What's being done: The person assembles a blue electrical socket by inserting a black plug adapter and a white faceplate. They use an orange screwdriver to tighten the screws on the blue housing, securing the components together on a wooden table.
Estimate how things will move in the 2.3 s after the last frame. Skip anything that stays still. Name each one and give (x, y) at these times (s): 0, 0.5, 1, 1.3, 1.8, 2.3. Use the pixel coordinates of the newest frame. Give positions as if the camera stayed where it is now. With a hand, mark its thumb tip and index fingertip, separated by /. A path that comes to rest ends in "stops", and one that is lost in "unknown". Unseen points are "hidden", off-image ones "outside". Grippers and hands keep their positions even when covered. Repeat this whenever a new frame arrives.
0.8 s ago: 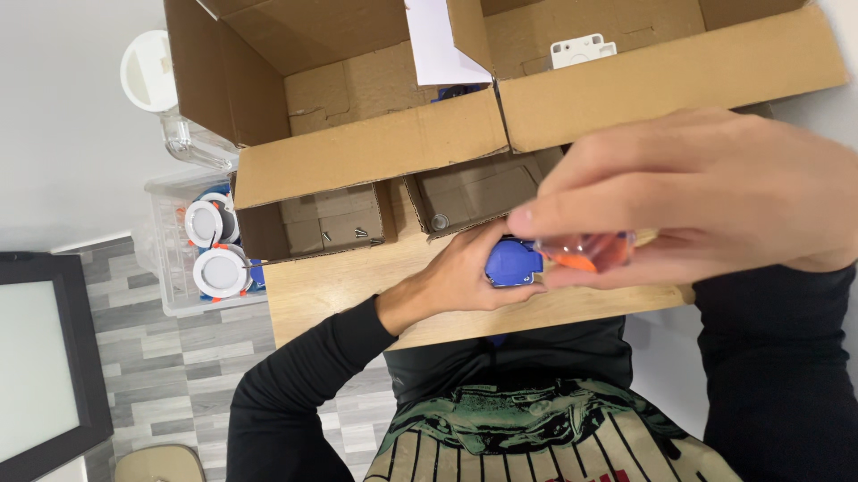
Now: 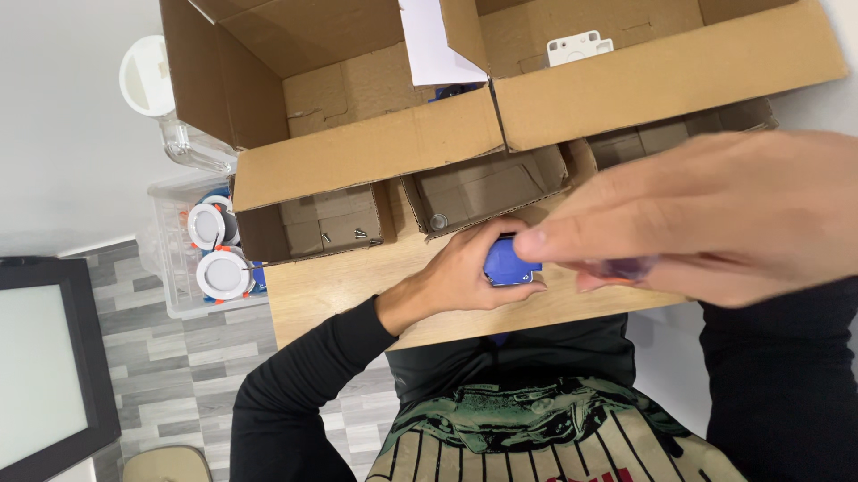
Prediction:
blue and white electrical socket: (511, 264) (504, 262) (509, 263) (510, 263) (520, 280) (512, 266)
orange screwdriver: (610, 268) (563, 230) (583, 271) (573, 268) (712, 192) outside
left hand: (539, 294)/(524, 233) (535, 292)/(527, 233) (538, 292)/(524, 233) (536, 289)/(521, 234) (551, 305)/(531, 251) (557, 333)/(503, 202)
right hand: (620, 274)/(534, 248) (569, 268)/(514, 263) (593, 250)/(540, 251) (582, 266)/(532, 249) (683, 232)/(658, 107) (774, 77)/outside

